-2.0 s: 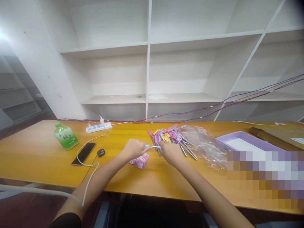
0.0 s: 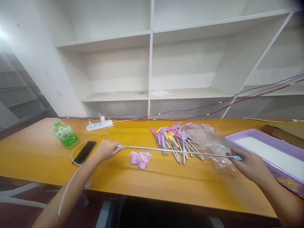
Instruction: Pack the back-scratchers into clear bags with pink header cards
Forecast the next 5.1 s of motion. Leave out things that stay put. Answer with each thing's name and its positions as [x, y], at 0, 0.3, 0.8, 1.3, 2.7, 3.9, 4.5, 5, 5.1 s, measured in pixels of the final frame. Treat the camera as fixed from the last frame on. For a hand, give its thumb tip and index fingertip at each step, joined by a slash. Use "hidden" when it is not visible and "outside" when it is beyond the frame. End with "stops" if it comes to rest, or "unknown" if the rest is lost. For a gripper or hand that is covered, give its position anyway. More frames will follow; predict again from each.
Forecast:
blue telescopic back-scratcher: [178, 151] [171, 142] [151, 146] [150, 143] [140, 135] [179, 127] [150, 144] stops
clear bag with pink header card: hidden hidden hidden [199, 135] [170, 106] [141, 137] [134, 133] [137, 134] [137, 134]
left hand: [122, 147]/[114, 150] [135, 143]/[126, 146] [149, 149]/[143, 150] [148, 145]/[143, 150] [141, 138]/[148, 143] [143, 137]/[144, 140] [137, 132]/[136, 135] [140, 135]/[140, 135] [142, 136]/[141, 136]
right hand: [226, 153]/[236, 161] [202, 140]/[206, 144] [159, 148]/[159, 148] [181, 133]/[180, 130] [168, 131]/[162, 127] [176, 131]/[170, 131] [153, 145]/[150, 150] stops

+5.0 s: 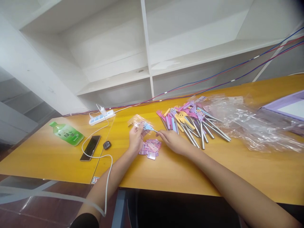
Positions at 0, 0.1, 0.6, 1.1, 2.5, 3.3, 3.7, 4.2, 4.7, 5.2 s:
blue telescopic back-scratcher: [156, 132] [156, 131] [150, 128] [143, 128] [146, 129] [147, 129] [147, 130] [146, 126] [147, 123] [147, 122]
clear bag with pink header card: [139, 122] [139, 122] [137, 122] [136, 125] [144, 128] [144, 128] [144, 128] [144, 124] [145, 121] [145, 119]
left hand: [142, 123]/[143, 123] [144, 124]/[145, 123] [146, 125]/[144, 123] [141, 123]/[137, 122] [160, 137]/[158, 132] [160, 136]/[159, 134] [148, 128]/[153, 133] [156, 133]/[154, 131] [153, 131]/[156, 131] [155, 132]/[157, 129]
right hand: [159, 133]/[156, 137] [159, 133]/[156, 138] [159, 135]/[157, 126] [158, 138]/[153, 132] [159, 138]/[155, 136] [158, 139]/[154, 136] [159, 140]/[156, 140] [158, 137]/[157, 139] stops

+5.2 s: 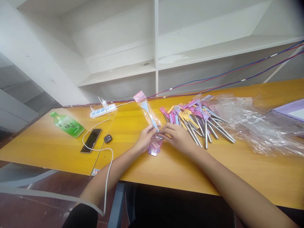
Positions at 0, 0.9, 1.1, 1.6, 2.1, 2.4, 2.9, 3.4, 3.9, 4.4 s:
blue telescopic back-scratcher: [151, 118] [150, 117] [151, 117] [152, 116] [153, 116] [155, 115] [155, 117] [168, 128] stops
clear bag with pink header card: [149, 115] [147, 113] [148, 113] [149, 112] [151, 111] [152, 110] [153, 113] [169, 124] stops
left hand: [158, 128]/[160, 126] [163, 134]/[161, 125] [164, 133]/[161, 128] [164, 134]/[161, 126] [162, 134]/[162, 126] [161, 134]/[161, 124] [164, 135]/[162, 125] [167, 147]/[167, 139] [168, 147]/[168, 138] [168, 147]/[167, 140]
right hand: [160, 134]/[160, 134] [159, 134]/[160, 128] [159, 132]/[163, 133] [159, 129]/[166, 134] [162, 126]/[166, 135] [163, 125]/[163, 131] [162, 127]/[162, 130] [170, 118]/[172, 123] stops

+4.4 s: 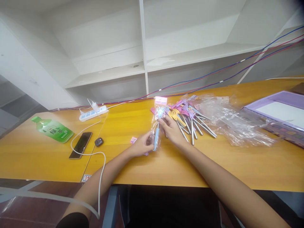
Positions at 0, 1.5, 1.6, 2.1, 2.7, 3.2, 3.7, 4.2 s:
blue telescopic back-scratcher: [157, 127] [145, 149] [143, 151] [141, 158] [145, 160] [142, 163] [140, 160] [138, 158]
clear bag with pink header card: [158, 124] [146, 146] [143, 148] [141, 155] [145, 156] [143, 159] [140, 157] [138, 155]
left hand: [158, 147]/[157, 140] [143, 125]/[145, 124] [144, 125]/[145, 125] [148, 129]/[144, 122] [151, 137]/[148, 123] [150, 138]/[152, 129] unknown
right hand: [158, 119]/[161, 124] [145, 140]/[146, 140] [143, 142]/[145, 144] [151, 132]/[150, 129] [153, 131]/[154, 132] [158, 125]/[158, 125] [148, 144]/[146, 137] [152, 131]/[152, 134]

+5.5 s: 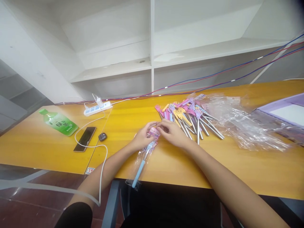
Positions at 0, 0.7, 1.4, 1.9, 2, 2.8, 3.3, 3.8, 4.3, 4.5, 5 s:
blue telescopic back-scratcher: [143, 161] [143, 160] [147, 156] [147, 159] [148, 161] [160, 153] [299, 92] [298, 97] hidden hidden hidden
clear bag with pink header card: [144, 158] [144, 156] [146, 153] [147, 156] [147, 157] [159, 149] [287, 88] [285, 96] hidden hidden hidden
left hand: [154, 137]/[158, 123] [155, 133]/[152, 117] [153, 127]/[153, 127] [153, 126]/[150, 129] [154, 127]/[149, 131] [137, 119]/[141, 124] [144, 122]/[147, 128] [147, 124]/[149, 130] [148, 126]/[150, 130] [149, 127]/[150, 130] [150, 128]/[151, 130]
right hand: [158, 127]/[156, 130] [160, 125]/[158, 123] [158, 129]/[154, 128] [156, 129]/[160, 133] [154, 128]/[162, 132] [154, 146]/[160, 148] [292, 93]/[287, 101] [290, 87]/[289, 100] [299, 100]/[293, 101] [262, 87]/[252, 88] [210, 100]/[221, 97]

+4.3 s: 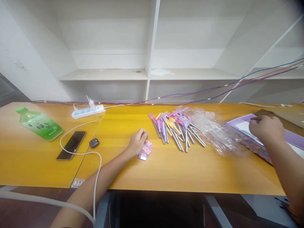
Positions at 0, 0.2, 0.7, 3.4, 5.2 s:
left hand: [146, 133]/[147, 138] [147, 135]/[147, 137] [147, 135]/[148, 138] [162, 147]/[159, 147] [159, 144]/[156, 144]
right hand: [253, 119]/[249, 120] [233, 108]/[226, 107] [196, 113]/[203, 111] [208, 125]/[223, 120] unknown

